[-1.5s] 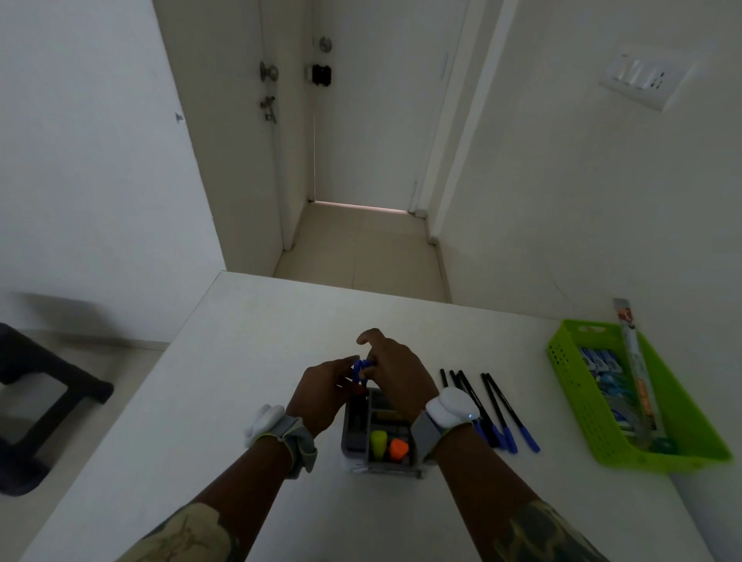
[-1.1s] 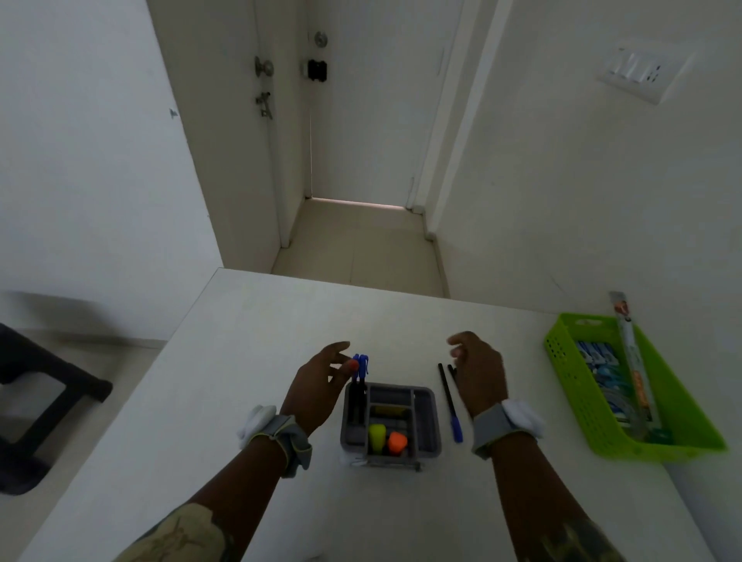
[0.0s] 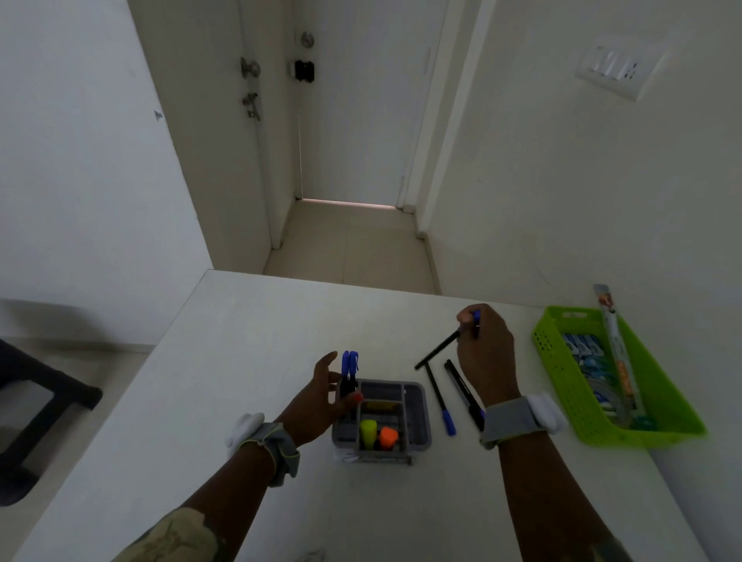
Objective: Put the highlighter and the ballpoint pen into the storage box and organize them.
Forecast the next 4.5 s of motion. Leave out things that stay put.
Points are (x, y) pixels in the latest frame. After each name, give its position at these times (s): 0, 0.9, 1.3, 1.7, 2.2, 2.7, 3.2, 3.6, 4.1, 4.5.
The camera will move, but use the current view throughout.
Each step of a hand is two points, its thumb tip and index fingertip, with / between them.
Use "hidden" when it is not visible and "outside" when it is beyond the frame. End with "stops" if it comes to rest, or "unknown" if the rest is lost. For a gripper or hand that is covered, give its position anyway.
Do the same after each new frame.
blue-capped ballpoint pen: (446, 343) (405, 382) stops
blue-capped ballpoint pen: (465, 390) (465, 390) (465, 390) (469, 393) (441, 369) (422, 381) stops
blue-capped ballpoint pen: (483, 394) (483, 394) (483, 394) (483, 394) (483, 394) (483, 394) (483, 394) (479, 393) (486, 374) (413, 328)
blue-capped ballpoint pen: (496, 392) (496, 392) (496, 392) (496, 392) (496, 392) (496, 392) (495, 392) (486, 396) (497, 374) (444, 279)
left hand: (360, 395)/(339, 353) (365, 421)/(339, 360) (363, 422)/(338, 362) (359, 421)/(338, 363) (358, 421)/(338, 364) (358, 420)/(338, 363) (357, 421)/(338, 366) (357, 420)/(338, 367) (324, 351)/(314, 335) (381, 325)/(380, 289)
right hand: (469, 318)/(460, 320) (477, 370)/(471, 370) (469, 420)/(477, 425) (474, 408)/(480, 415) (457, 340)/(453, 346) (419, 369)/(419, 374) (503, 420)/(508, 409) (489, 432)/(492, 428) (496, 384)/(498, 393) (451, 300)/(451, 287)

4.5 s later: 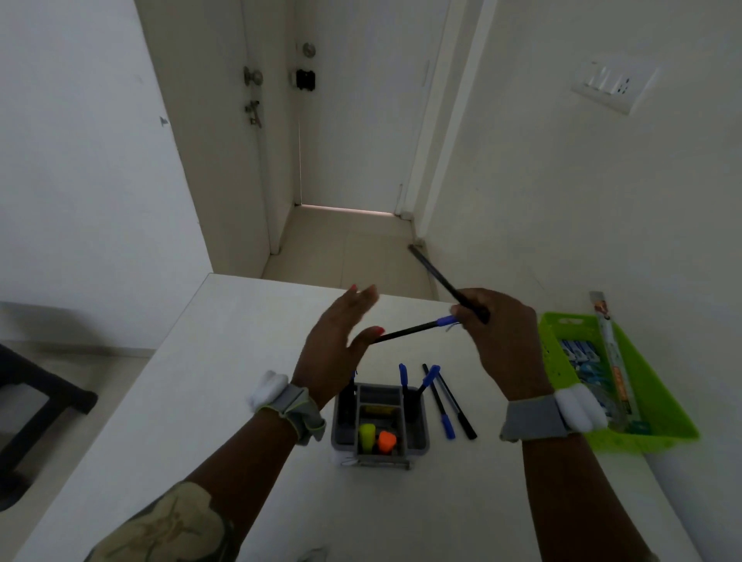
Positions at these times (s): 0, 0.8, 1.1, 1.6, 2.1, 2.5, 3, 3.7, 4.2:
blue-capped ballpoint pen: (417, 329) (368, 347) (371, 360) (374, 370) hidden hidden hidden (364, 376) (379, 377)
blue-capped ballpoint pen: (446, 283) (443, 331) (400, 368) (390, 377) (392, 379) hidden hidden hidden hidden
blue-capped ballpoint pen: (439, 402) (439, 402) (439, 402) (439, 402) (439, 402) (439, 402) (439, 402) (468, 337) (400, 364)
left hand: (384, 328)/(382, 293) (375, 343)/(375, 323) (377, 354)/(380, 344) (374, 374)/(380, 359) (377, 379)/(381, 355) (378, 364)/(383, 335) (361, 351)/(374, 330) (365, 362)/(372, 350) (373, 363)/(390, 350)
right hand: (452, 304)/(452, 291) (453, 309)/(456, 305) (417, 340)/(408, 344) (394, 378)/(390, 375) (398, 377)/(393, 365) (459, 345)/(448, 341) (460, 423)/(455, 422) (507, 320)/(509, 316) (409, 344)/(410, 338)

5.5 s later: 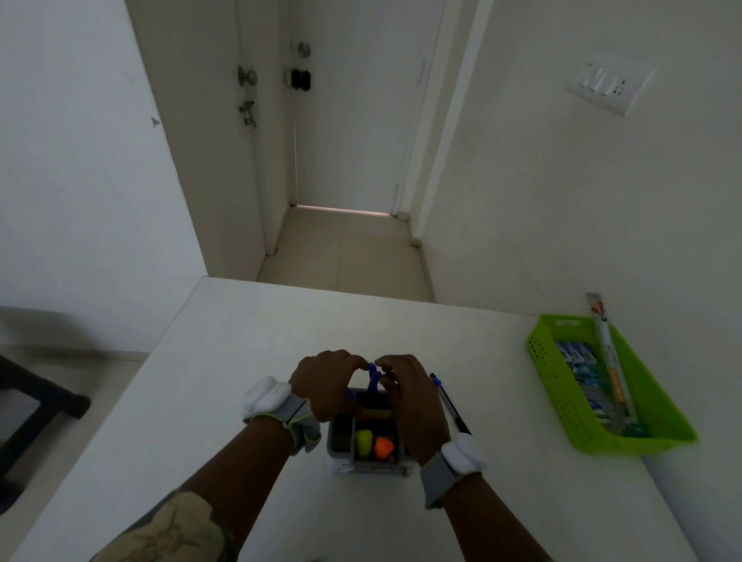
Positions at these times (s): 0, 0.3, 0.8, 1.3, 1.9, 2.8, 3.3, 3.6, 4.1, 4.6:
blue-capped ballpoint pen: (371, 380) (354, 385) (369, 379) stops
black-capped pen: (451, 408) (451, 408) (451, 408) (451, 408) (451, 408) (467, 383) (423, 354) (382, 387) (374, 398) hidden
left hand: (367, 404)/(368, 358) (357, 382)/(361, 364) (370, 368)/(373, 358) (375, 374)/(369, 342) (376, 375)/(370, 346) (366, 379)/(360, 352) (363, 381)/(362, 357) (361, 383)/(358, 356) (360, 387)/(351, 348) (352, 397)/(335, 347)
right hand: (399, 379)/(400, 371) (373, 376)/(370, 356) (388, 388)/(387, 372) (411, 358)/(418, 334) (461, 378)/(459, 371) (476, 377)/(478, 369) (434, 329)/(426, 312) (378, 373)/(370, 363) (372, 394)/(370, 386) (419, 367)/(403, 353)

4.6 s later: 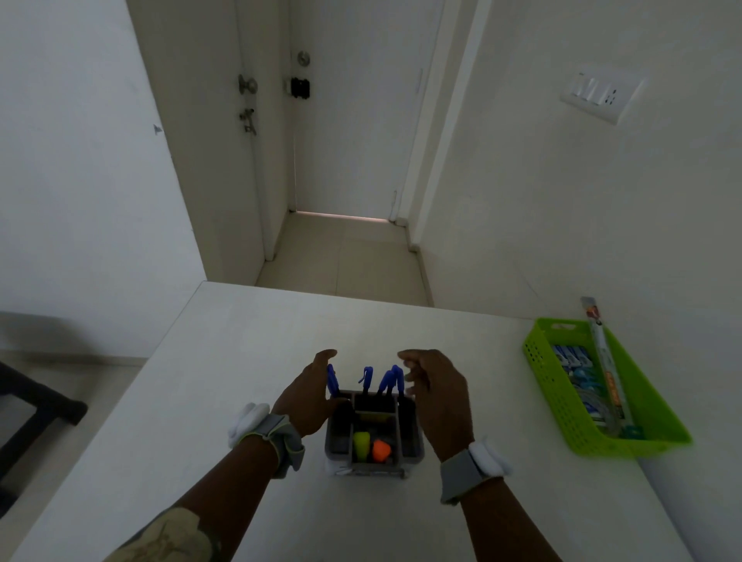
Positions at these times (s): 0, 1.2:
left hand: (350, 399)/(334, 350) (347, 412)/(323, 362)
right hand: (416, 370)/(401, 356) (388, 383)/(391, 385)

